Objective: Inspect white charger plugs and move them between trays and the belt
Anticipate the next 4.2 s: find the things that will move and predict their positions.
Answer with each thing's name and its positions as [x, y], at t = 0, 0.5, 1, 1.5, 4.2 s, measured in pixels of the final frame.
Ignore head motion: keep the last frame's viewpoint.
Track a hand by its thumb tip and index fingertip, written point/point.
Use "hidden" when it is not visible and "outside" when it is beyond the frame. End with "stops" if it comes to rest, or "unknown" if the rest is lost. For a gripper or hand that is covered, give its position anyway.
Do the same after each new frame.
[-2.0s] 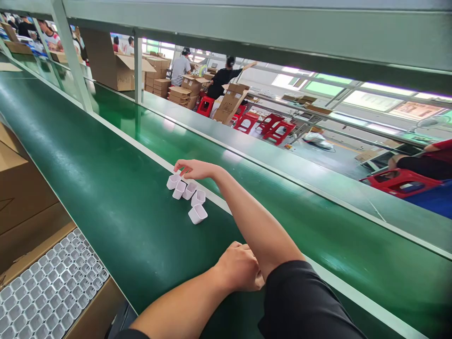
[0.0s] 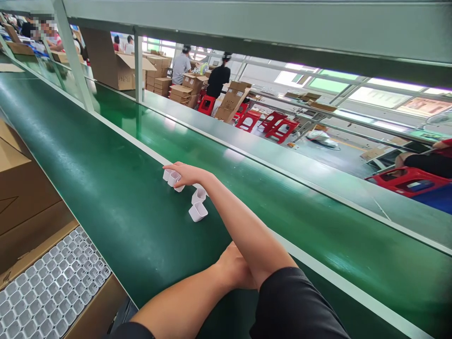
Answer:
left hand: [274, 279]/[270, 268] [266, 274]/[262, 269] stops
right hand: [176, 187]/[164, 168] [170, 174]/[163, 160] [211, 201]/[196, 201] [198, 214]/[186, 202] unknown

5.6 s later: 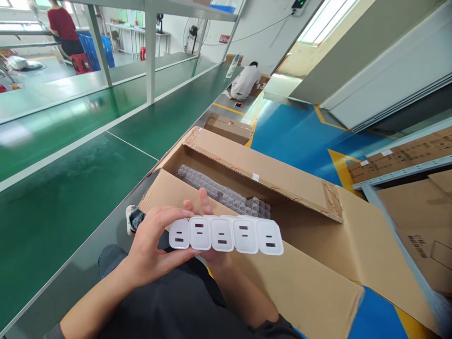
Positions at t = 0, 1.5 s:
left hand: [198, 246]/[191, 215] [200, 237]/[201, 206]
right hand: [230, 208]/[192, 188] [242, 208]/[205, 192]

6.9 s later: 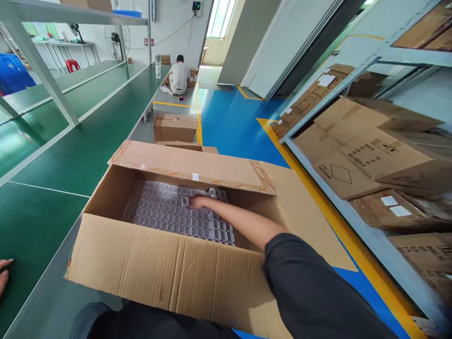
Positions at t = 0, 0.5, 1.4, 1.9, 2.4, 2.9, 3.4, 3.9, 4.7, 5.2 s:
row of five white charger shells: hidden hidden [88, 292] outside outside outside outside outside outside outside

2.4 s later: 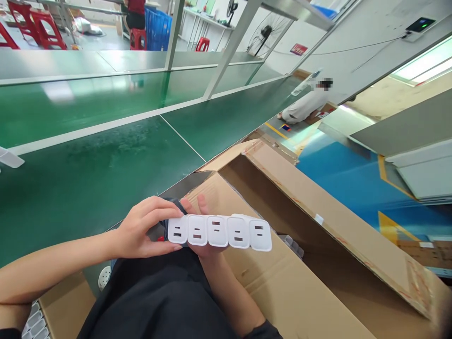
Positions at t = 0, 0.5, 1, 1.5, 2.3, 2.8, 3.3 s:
row of five white charger shells: [218, 231] [215, 230] [200, 234] [197, 234] [183, 238] [180, 217] outside
left hand: [181, 247]/[184, 216] [179, 241]/[184, 220] [182, 254]/[186, 222] [178, 252]/[185, 242] [182, 263]/[192, 232] [159, 236]/[168, 218] [103, 188]/[106, 178]
right hand: [226, 212]/[199, 196] [228, 211]/[194, 195] [217, 216]/[185, 199] [216, 215]/[186, 200] unknown

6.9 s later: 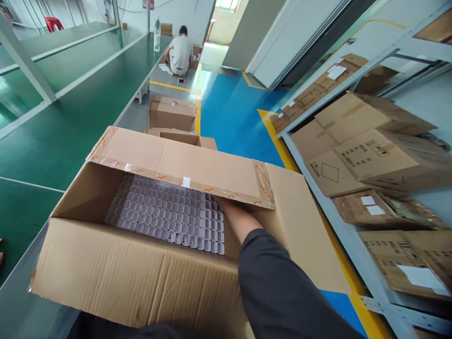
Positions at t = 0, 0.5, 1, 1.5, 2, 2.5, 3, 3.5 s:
row of three white charger shells: hidden [168, 234] outside outside outside outside outside outside

